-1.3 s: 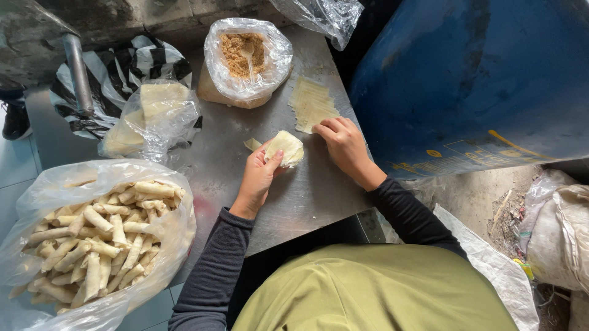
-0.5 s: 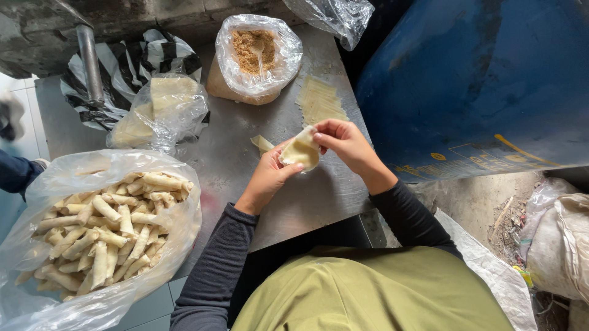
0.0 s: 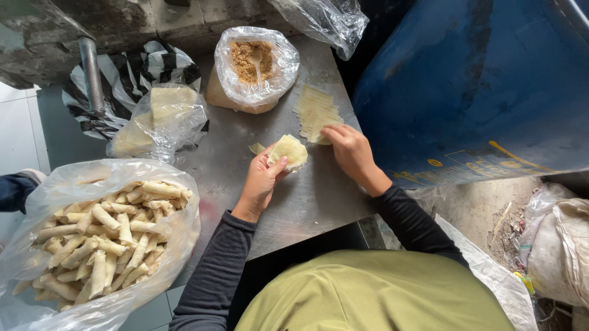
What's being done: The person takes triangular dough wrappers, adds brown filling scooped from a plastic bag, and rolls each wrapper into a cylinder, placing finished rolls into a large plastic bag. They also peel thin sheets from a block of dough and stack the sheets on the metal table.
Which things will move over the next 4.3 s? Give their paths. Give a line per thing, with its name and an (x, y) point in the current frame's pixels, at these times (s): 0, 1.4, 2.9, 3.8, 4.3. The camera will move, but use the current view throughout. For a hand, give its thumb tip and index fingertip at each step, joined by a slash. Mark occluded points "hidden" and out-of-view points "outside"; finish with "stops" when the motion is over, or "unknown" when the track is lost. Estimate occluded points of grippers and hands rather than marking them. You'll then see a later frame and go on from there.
stack of thin dough sheets: (289, 153) (287, 156) (290, 157) (296, 165) (300, 177)
triangular dough wrapper: hidden (341, 114) (329, 138) (329, 138) hidden
left hand: (286, 157)/(287, 140) (285, 157)/(288, 143) (299, 171)/(288, 143) (304, 180)/(298, 149) (307, 194)/(314, 164)
right hand: (332, 135)/(325, 130) (342, 122)/(340, 116) (302, 171)/(298, 164) (311, 184)/(306, 173) (316, 167)/(313, 164)

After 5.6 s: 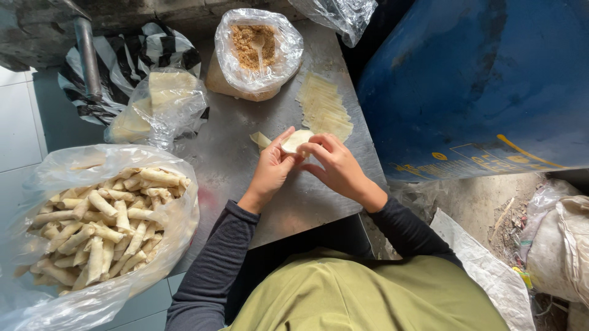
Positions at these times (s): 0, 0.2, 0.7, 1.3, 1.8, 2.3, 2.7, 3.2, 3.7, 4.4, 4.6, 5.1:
stack of thin dough sheets: (296, 142) (287, 142) (286, 142) (316, 143) (347, 145) hidden hidden hidden hidden hidden hidden hidden
clear plastic bag of paste: (338, 15) (338, 15) (338, 15) (338, 15) (338, 15) (338, 15) (338, 15) (338, 15) (338, 15) (338, 15) (338, 15) outside
triangular dough wrapper: hidden hidden hidden hidden hidden (337, 140) (344, 137) (341, 124) (338, 143) stops
triangular dough wrapper: hidden (298, 142) (330, 142) (345, 148) (351, 158) hidden hidden hidden hidden hidden hidden hidden
left hand: (297, 154)/(294, 126) (292, 148)/(293, 127) (290, 148)/(286, 127) (312, 141)/(312, 131) (344, 154)/(342, 140) (336, 152)/(332, 137) (344, 149)/(340, 142) (345, 140)/(342, 138) (343, 148)/(333, 140) (246, 123)/(240, 115) (323, 127)/(315, 106) outside
right hand: (304, 168)/(303, 149) (307, 150)/(305, 144) (346, 144)/(336, 141) (356, 158)/(347, 154) (358, 147)/(354, 145) (356, 138)/(357, 134) (361, 134)/(360, 128) (364, 129)/(363, 124) (360, 135)/(360, 130) (369, 115)/(369, 109) (394, 59)/(388, 51) (361, 6)/outside

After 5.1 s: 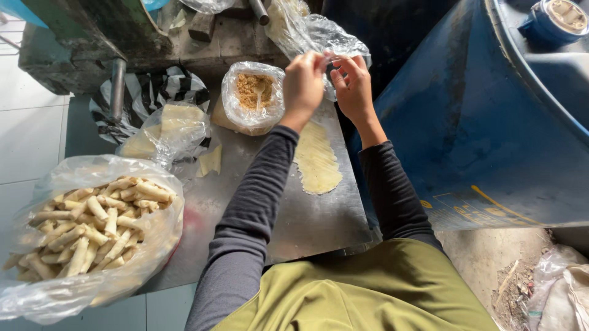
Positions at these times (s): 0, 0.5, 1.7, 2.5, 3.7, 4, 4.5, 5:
clear plastic bag of paste: (324, 44) (307, 40) (284, 13) (283, 26) (292, 10) (289, 16) (287, 28) (287, 28)
left hand: (324, 64)/(322, 56) (265, 18)/(278, 19) outside outside outside (264, 27)/outside (269, 50)/(272, 13) (286, 139)/(281, 106)
right hand: (333, 72)/(331, 60) (342, 24)/(328, 21) (301, 17)/(305, 13) outside/(307, 14) outside (302, 27)/(293, 3) (312, 27)/(287, 8) (326, 33)/(329, 26)

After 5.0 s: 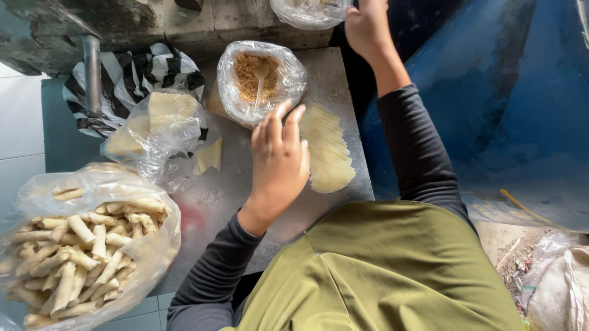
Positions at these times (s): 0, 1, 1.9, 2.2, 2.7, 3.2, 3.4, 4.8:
left hand: (303, 143)/(299, 107) (335, 187)/(305, 145) (331, 187)/(301, 144) (331, 186)/(301, 144) (329, 184)/(299, 142) (330, 184)/(299, 142) (330, 184)/(299, 142) (327, 183)/(293, 141)
right hand: (349, 5)/outside (351, 184)/(329, 172) (345, 170)/(316, 171) (337, 150)/(312, 155) (330, 161)/(311, 142) (343, 144)/(310, 148) (339, 140)/(307, 144) (351, 61)/(329, 31)

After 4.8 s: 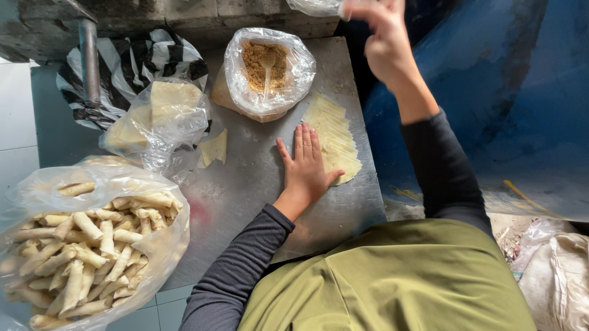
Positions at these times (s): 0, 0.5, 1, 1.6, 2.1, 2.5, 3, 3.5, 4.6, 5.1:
triangular dough wrapper: (345, 169) (345, 169) (345, 169) (345, 169) (345, 169) (345, 169) (345, 169) (345, 169) (346, 180) (335, 176)
left hand: (343, 172)/(310, 130) (344, 174)/(313, 131) (345, 174)/(313, 133) (344, 175)/(313, 134) (341, 176)/(311, 135) (342, 176)/(311, 134) (345, 180)/(314, 138) (339, 201)/(325, 183) (359, 200)/(351, 194) (349, 192)/(338, 186)
right hand: (374, 47)/(355, 15) (358, 137)/(330, 114) (359, 111)/(324, 119) (347, 97)/(321, 89) (347, 104)/(326, 90) (356, 99)/(334, 81) (366, 93)/(357, 82) (399, 195)/(370, 183) (363, 212)/(366, 203) (358, 198)/(355, 194)

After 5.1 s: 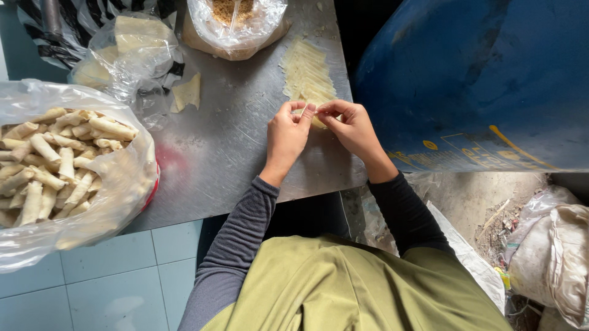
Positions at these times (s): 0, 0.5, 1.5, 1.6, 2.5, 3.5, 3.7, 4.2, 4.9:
clear plastic spoon: (237, 7) (237, 7) hidden hidden hidden outside outside (239, 12) (263, 96)
triangular dough wrapper: (314, 117) (352, 88) (310, 145) (307, 153) stops
triangular dough wrapper: hidden (309, 115) (229, 149) stops
left hand: (311, 109)/(303, 106) (293, 113)/(293, 104) (285, 148)/(282, 139) (284, 146)/(280, 138) (282, 158)/(275, 148) (190, 158)/(178, 153) (191, 155)/(184, 154) (186, 157)/(181, 150) (190, 164)/(185, 156)
right hand: (321, 116)/(318, 114) (360, 74)/(356, 72) (335, 151)/(306, 144) (335, 156)/(308, 144) (333, 191)/(319, 153) outside outside outside (268, 87)/(256, 89)

